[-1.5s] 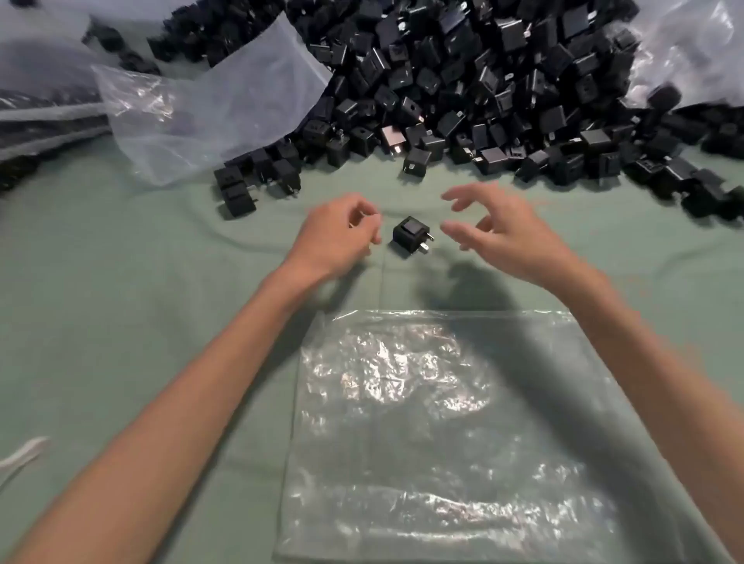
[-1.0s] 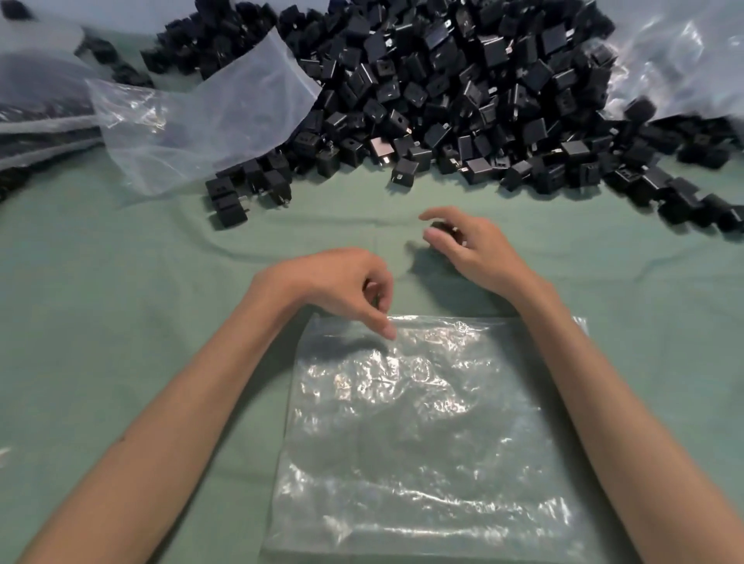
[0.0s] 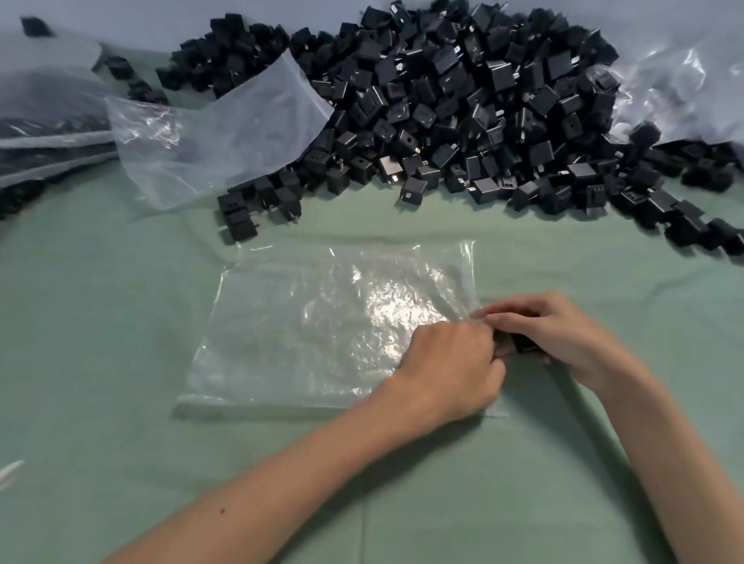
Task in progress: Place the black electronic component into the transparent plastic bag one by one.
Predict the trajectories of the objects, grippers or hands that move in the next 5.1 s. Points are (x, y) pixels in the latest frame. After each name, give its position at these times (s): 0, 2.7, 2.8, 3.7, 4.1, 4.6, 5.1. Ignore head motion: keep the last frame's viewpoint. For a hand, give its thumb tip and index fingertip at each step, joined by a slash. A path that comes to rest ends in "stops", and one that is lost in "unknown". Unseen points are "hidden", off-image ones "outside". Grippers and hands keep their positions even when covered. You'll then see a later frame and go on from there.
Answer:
transparent plastic zip bag: (337, 328) (482, 369) (481, 369) (407, 327) (410, 325) (431, 322) (428, 339)
black plug adapter: (525, 340) hidden hidden hidden (282, 372) stops
black plug adapter: (413, 192) (413, 192) (413, 192) (474, 168) (480, 347) (298, 336) (284, 339)
left hand: (506, 348)/(484, 336) (321, 313)/(328, 272) (319, 320)/(326, 277) (270, 327)/(274, 289) (268, 321)/(273, 286) (275, 318)/(277, 276) (282, 319)/(286, 279)

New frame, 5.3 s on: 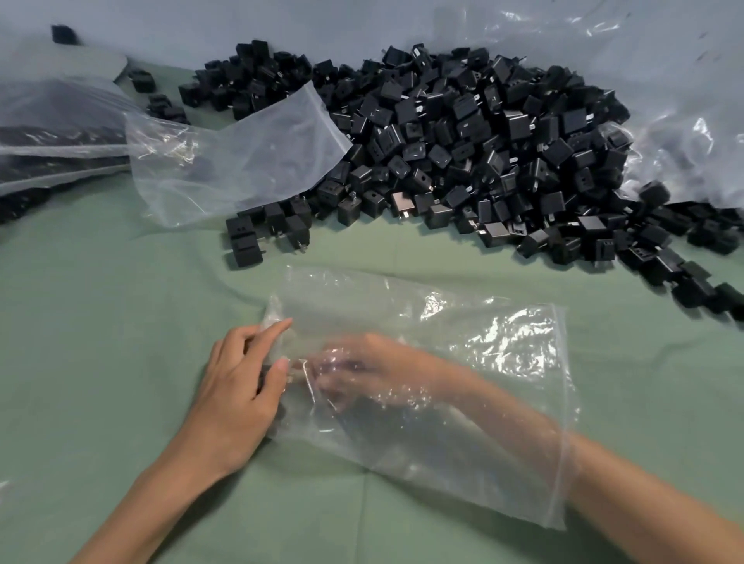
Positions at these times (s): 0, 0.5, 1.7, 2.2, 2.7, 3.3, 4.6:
transparent plastic zip bag: (424, 386) (410, 359) (406, 354) (417, 373) (413, 374) (405, 355) (404, 358)
black plug adapter: (494, 234) (488, 227) (303, 351) (294, 341) (287, 351) (267, 357) (266, 358)
black plug adapter: (532, 243) (532, 243) (532, 243) (532, 243) (532, 243) (532, 243) (386, 332)
left hand: (287, 352)/(292, 314) (276, 355)/(274, 309) (281, 356)/(275, 303) (279, 353)/(275, 299) (285, 334)/(272, 294) (278, 340)/(278, 302) (280, 340)/(270, 295)
right hand: (326, 377)/(302, 367) (474, 247)/(478, 222) (305, 355)/(301, 328) (325, 335)/(300, 311) (320, 352)/(302, 334) (540, 273)/(521, 267) (384, 359)/(373, 332)

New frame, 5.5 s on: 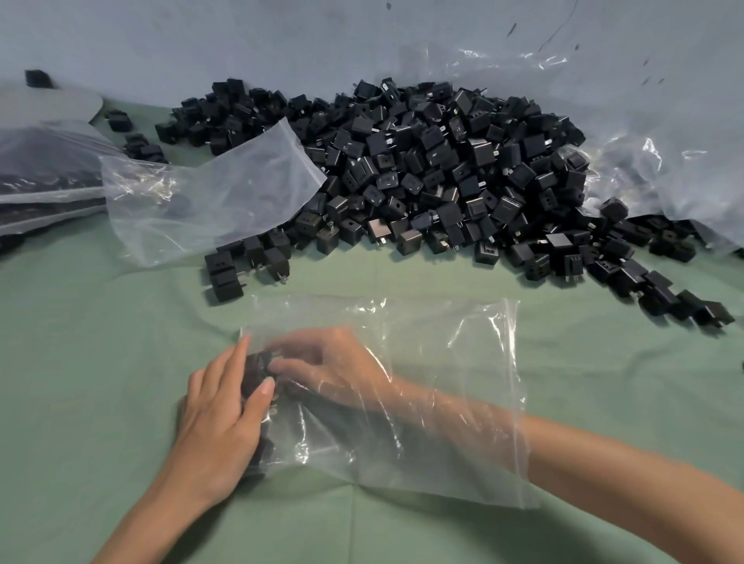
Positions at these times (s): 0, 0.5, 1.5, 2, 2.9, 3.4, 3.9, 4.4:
black plug adapter: (260, 454) (261, 452) (261, 450) (257, 455) (251, 465) hidden hidden hidden
black plug adapter: (537, 266) (537, 266) (504, 377) (438, 371) (273, 347) hidden hidden hidden
left hand: (276, 369)/(248, 324) (288, 357)/(283, 304) (282, 359)/(237, 300) (281, 357)/(252, 306) (286, 360)/(248, 302) (282, 370)/(258, 304) stops
right hand: (276, 358)/(268, 342) (322, 372)/(294, 351) (481, 344)/(461, 373) (434, 356)/(401, 341) (301, 341)/(274, 331) (400, 369)/(367, 353) (459, 267)/(489, 268) (480, 267)/(486, 272)

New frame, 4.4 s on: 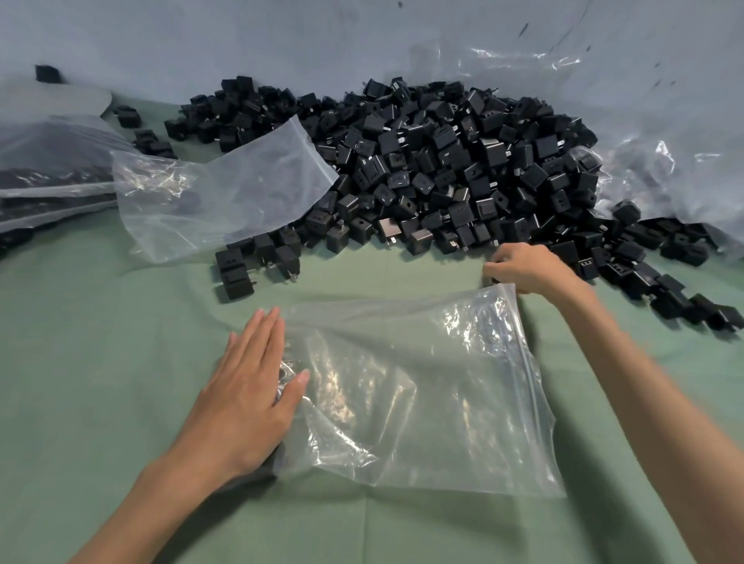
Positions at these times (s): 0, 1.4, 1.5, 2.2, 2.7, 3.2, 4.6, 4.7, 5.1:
transparent plastic zip bag: (409, 393) (397, 388) (398, 388) (394, 397) (396, 396) (393, 397) (395, 402) (391, 398) (388, 391)
black plug adapter: hidden (291, 326) (290, 326) (274, 328) (283, 342) hidden hidden hidden hidden
black plug adapter: (523, 253) (523, 253) (523, 253) (523, 253) (523, 253) (523, 253) (311, 340) (307, 328) (300, 320)
left hand: (300, 369)/(273, 303) (306, 376)/(275, 303) (307, 376)/(274, 301) (292, 366)/(241, 301) (299, 364)/(269, 297) (302, 368)/(271, 295) (300, 384)/(277, 306) (299, 384)/(276, 306) (305, 385)/(278, 299)
right hand: (491, 268)/(497, 272) (317, 329)/(295, 310) (313, 342)/(290, 300) (315, 327)/(293, 318) (313, 343)/(286, 313) (357, 356)/(319, 338) (339, 345)/(306, 307) (318, 340)/(299, 313) (320, 330)/(298, 296)

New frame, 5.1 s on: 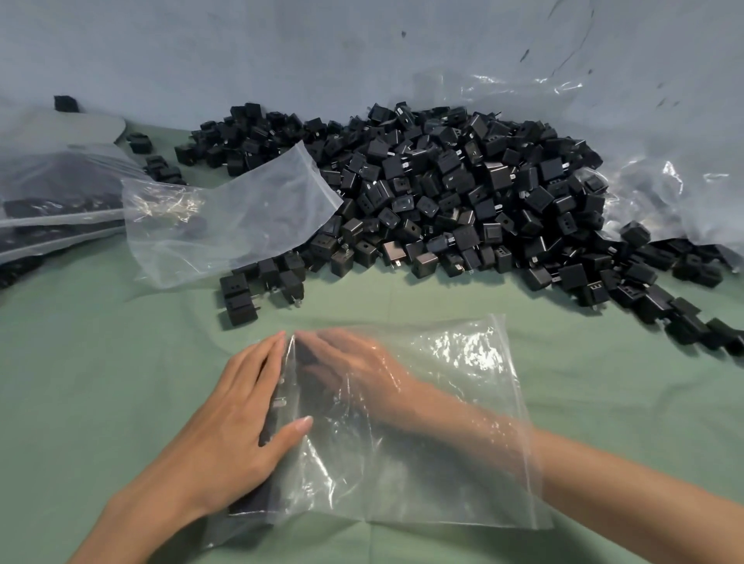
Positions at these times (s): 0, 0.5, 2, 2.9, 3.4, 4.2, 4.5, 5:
transparent plastic zip bag: (393, 424) (379, 421) (373, 417) (369, 420) (374, 421) (393, 448) (399, 439) (388, 435)
black plug adapter: (256, 502) (262, 500) (273, 482) (252, 478) (278, 486) (242, 500) hidden hidden
black plug adapter: hidden (267, 474) (272, 459) (251, 458) (274, 465) hidden hidden hidden
black plug adapter: hidden hidden (272, 437) (253, 438) (272, 445) hidden hidden hidden
black plug adapter: hidden hidden (273, 412) (256, 414) (270, 418) hidden hidden hidden
black plug adapter: (302, 352) (294, 344) (283, 338) (272, 338) (266, 343) hidden hidden (288, 349)
left hand: (307, 419)/(281, 328) (312, 417)/(284, 321) (275, 346)/(262, 333) (266, 350)/(251, 351) (279, 354)/(246, 340) (325, 403)/(313, 328) (318, 398)/(299, 332) (323, 407)/(320, 345)
right hand: (323, 358)/(301, 323) (299, 347)/(291, 335) (298, 350)/(293, 323) (314, 374)/(293, 322) (309, 370)/(292, 334) (309, 515)/(279, 404) (353, 470)/(316, 414) (361, 466)/(334, 407)

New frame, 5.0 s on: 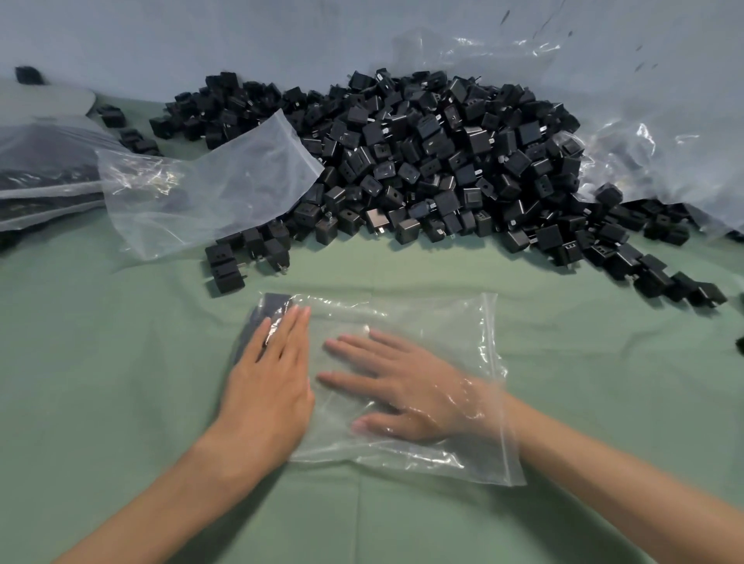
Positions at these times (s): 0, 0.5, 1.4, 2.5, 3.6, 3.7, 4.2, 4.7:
black plug adapter: (515, 241) (515, 241) (515, 240) (388, 369) (295, 421) (281, 440) stops
black plug adapter: hidden hidden hidden (408, 385) (328, 408) (329, 409) (327, 403) (338, 406)
left hand: (312, 363)/(306, 305) (321, 335)/(313, 282) (319, 340)/(302, 285) (265, 352)/(264, 299) (250, 332)/(255, 297) (251, 333)/(255, 297) (260, 336)/(260, 297) (260, 339)/(265, 300)
right hand: (349, 415)/(322, 364) (351, 416)/(323, 361) (518, 236)/(526, 227) (377, 375)/(349, 329) (302, 415)/(284, 381) (297, 422)/(283, 395) (290, 439)/(285, 411) (296, 428)/(291, 422)

